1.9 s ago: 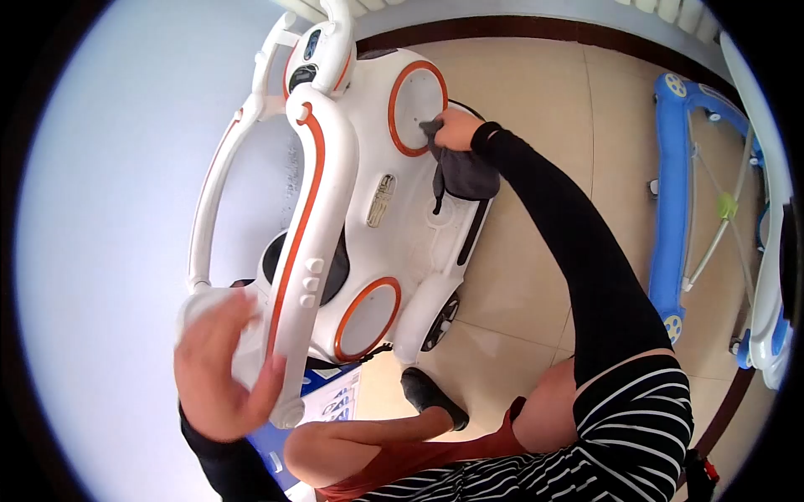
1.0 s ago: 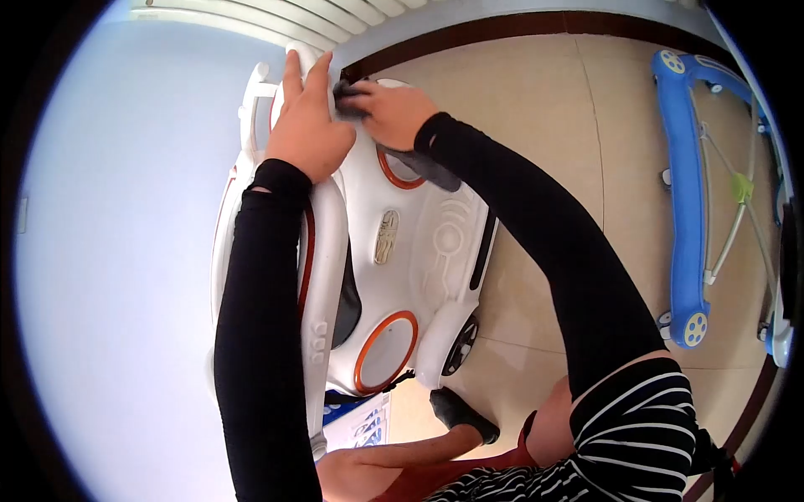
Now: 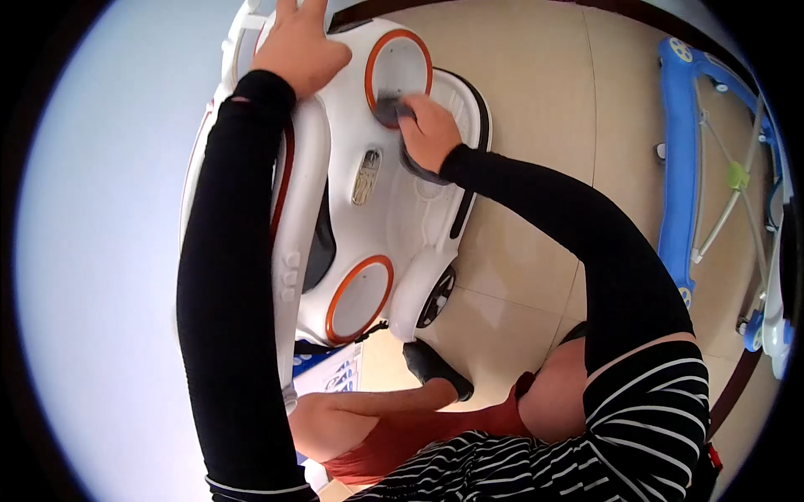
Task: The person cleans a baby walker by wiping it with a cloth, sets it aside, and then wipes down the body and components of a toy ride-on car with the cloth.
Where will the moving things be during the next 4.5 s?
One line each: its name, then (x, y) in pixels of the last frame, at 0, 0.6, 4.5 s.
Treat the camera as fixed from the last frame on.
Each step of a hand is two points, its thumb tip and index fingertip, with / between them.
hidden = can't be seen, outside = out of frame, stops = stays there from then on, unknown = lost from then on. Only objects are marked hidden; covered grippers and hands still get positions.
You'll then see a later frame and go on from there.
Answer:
dark gray and yellow cloth: (408, 138) (375, 179) (409, 236)
white and orange ride-on toy car: (337, 188) (343, 197) (344, 208)
left hand: (323, 35)/outside (329, 49)/outside (336, 58)/outside
right hand: (397, 123)/(392, 111) (359, 172)/(337, 152) (408, 238)/(401, 222)

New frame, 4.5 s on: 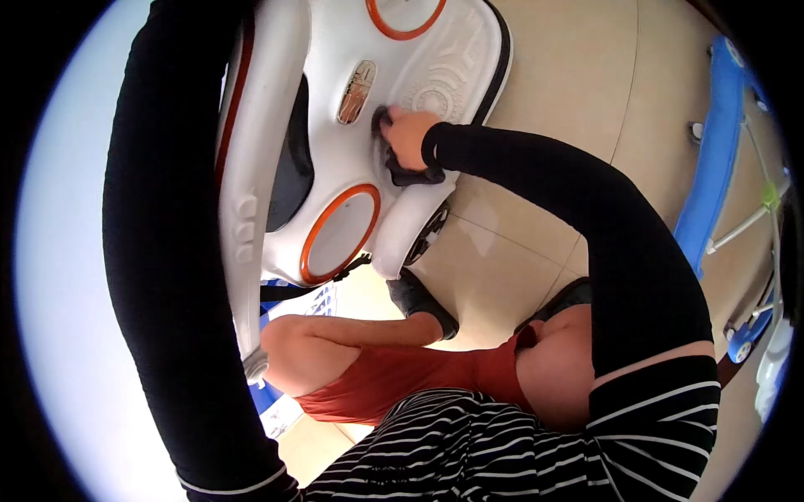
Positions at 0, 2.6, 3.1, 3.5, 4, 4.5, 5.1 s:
dark gray and yellow cloth: (402, 157) hidden hidden hidden hidden (77, 343) (123, 296)
white and orange ride-on toy car: (324, 119) hidden hidden hidden (115, 311) (170, 223) (236, 184)

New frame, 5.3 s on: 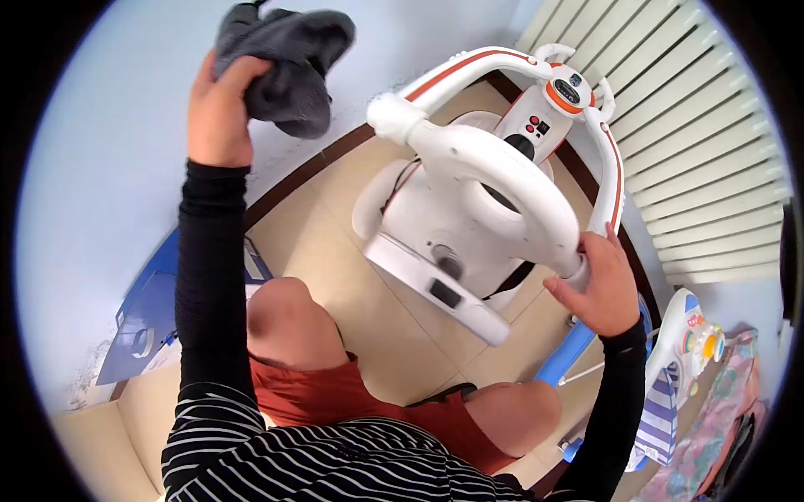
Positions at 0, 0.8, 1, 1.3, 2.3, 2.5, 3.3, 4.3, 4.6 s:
dark gray and yellow cloth: (284, 65) (447, 163) (512, 225) (548, 236) (540, 168) (544, 177) (517, 246) (538, 236) (502, 178)
white and orange ride-on toy car: (496, 176) (533, 187) (547, 191) (552, 193) (573, 215) (576, 218) (541, 228) (525, 217) (526, 222)
left hand: (258, 59)/(257, 46) (446, 161)/(457, 147) (505, 239)/(510, 209) (538, 263)/(541, 223) (548, 122)/(564, 134) (543, 136)/(562, 145) (525, 218)/(534, 194) (555, 264)/(562, 250) (527, 207)/(529, 191)
right hand: (554, 284)/(578, 244) (565, 251)/(604, 220) (613, 273)/(641, 249) (625, 247)/(637, 253) (628, 283)/(651, 291) (631, 300)/(648, 302) (654, 287)/(656, 281) (559, 278)/(591, 275) (558, 277)/(591, 273)

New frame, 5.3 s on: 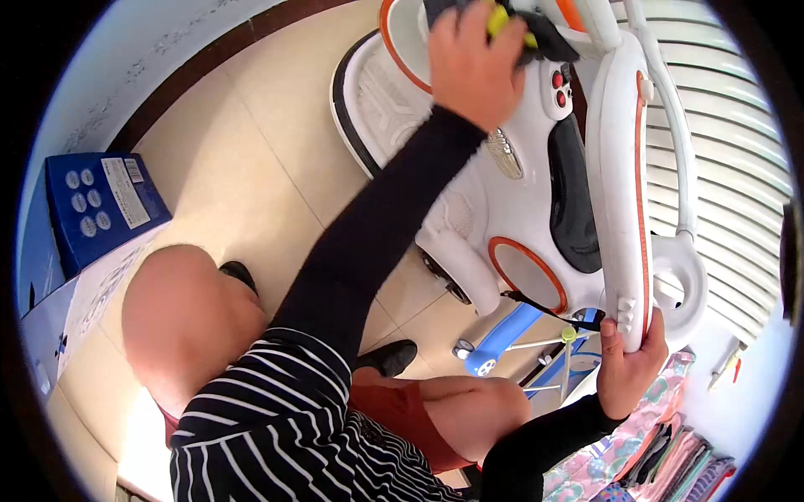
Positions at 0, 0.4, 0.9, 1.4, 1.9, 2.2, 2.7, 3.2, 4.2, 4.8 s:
dark gray and yellow cloth: (502, 28) (409, 50) (421, 27) (437, 79) (421, 8) (460, 71) (431, 46) (415, 5) outside outside
white and orange ride-on toy car: (540, 163) (533, 152) (533, 154) (560, 161) (563, 163) (560, 160) (560, 162) (596, 177) (589, 177) (579, 170)
left hand: (519, 71)/(524, 41) (421, 72)/(408, 48) (435, 43)/(446, 28) (451, 49)/(456, 57) outside (459, 74)/(454, 63) (437, 56)/(442, 45) (425, 30)/(433, 21) outside outside
right hand: (605, 317)/(633, 311) (601, 321)/(631, 315) (598, 329)/(630, 321) (598, 328)/(633, 319) (596, 322)/(634, 317) (599, 319)/(634, 315) (598, 322)/(633, 316) (609, 325)/(638, 326) (602, 332)/(635, 334) (595, 333)/(632, 330)

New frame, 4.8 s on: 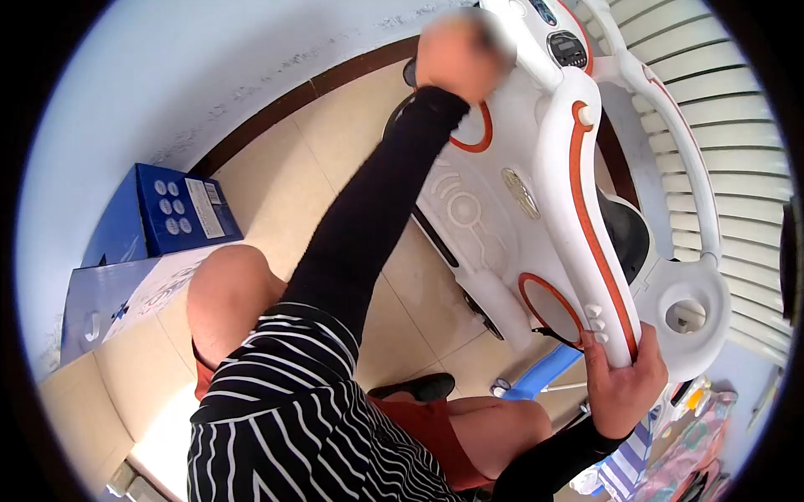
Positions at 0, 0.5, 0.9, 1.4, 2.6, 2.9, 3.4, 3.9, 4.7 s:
dark gray and yellow cloth: (465, 44) (439, 39) (419, 36) (499, 139) (424, 42) (439, 58) (450, 35) (503, 150) (476, 128)
white and orange ride-on toy car: (559, 195) (551, 192) (548, 199) (545, 193) (549, 192) (548, 195) (549, 197) (536, 190) (528, 191)
left hand: (495, 51)/(486, 37) (513, 22)/(503, 14) (487, 35)/(479, 26) (519, 169)/(517, 141) (430, 31)/(420, 29) (477, 74)/(468, 52) (470, 33)/(463, 26) (524, 184)/(536, 153) (485, 156)/(481, 137)
right hand: (587, 336)/(627, 334) (595, 326)/(629, 323) (585, 337)/(625, 330) (588, 335)/(625, 332) (596, 333)/(626, 338) (594, 330)/(627, 339) (593, 331)/(627, 330) (589, 318)/(626, 321) (588, 305)/(623, 311)

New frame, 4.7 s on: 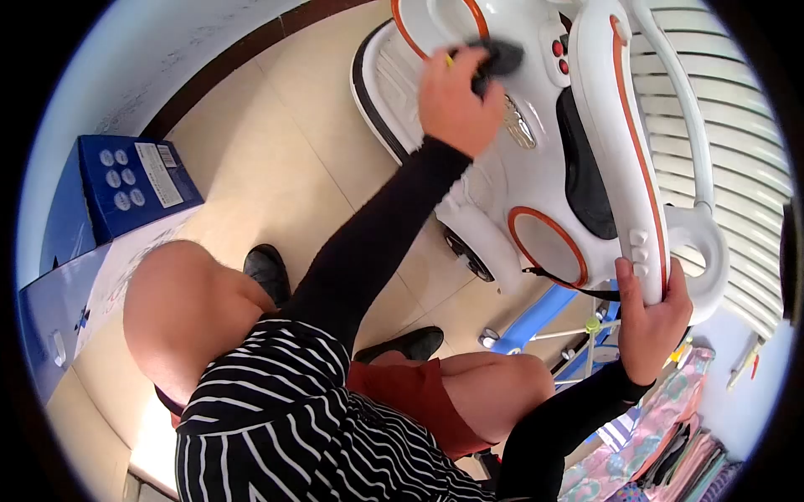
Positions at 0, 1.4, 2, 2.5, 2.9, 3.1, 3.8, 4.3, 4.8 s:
dark gray and yellow cloth: (487, 60) (375, 8) (373, 48) (459, 178) (391, 29) (398, 43) (426, 82) (434, 89) (472, 160)
white and orange ride-on toy car: (553, 132) (544, 126) (552, 137) (576, 155) (577, 156) (571, 153) (563, 150) (561, 151) (559, 138)
left hand: (496, 91)/(492, 70) (380, 1)/outside (386, 73)/(379, 62) (466, 205)/(457, 190) (401, 52)/(381, 25) (423, 72)/(404, 57) (448, 108)/(436, 98) (444, 106)/(446, 98) (485, 176)/(484, 168)
right hand: (620, 260)/(648, 268) (627, 250)/(653, 249) (622, 251)/(651, 250) (621, 253)/(652, 268) (618, 252)/(650, 263) (614, 251)/(650, 253) (614, 250)/(649, 247) (616, 246)/(644, 249) (617, 247)/(661, 241)

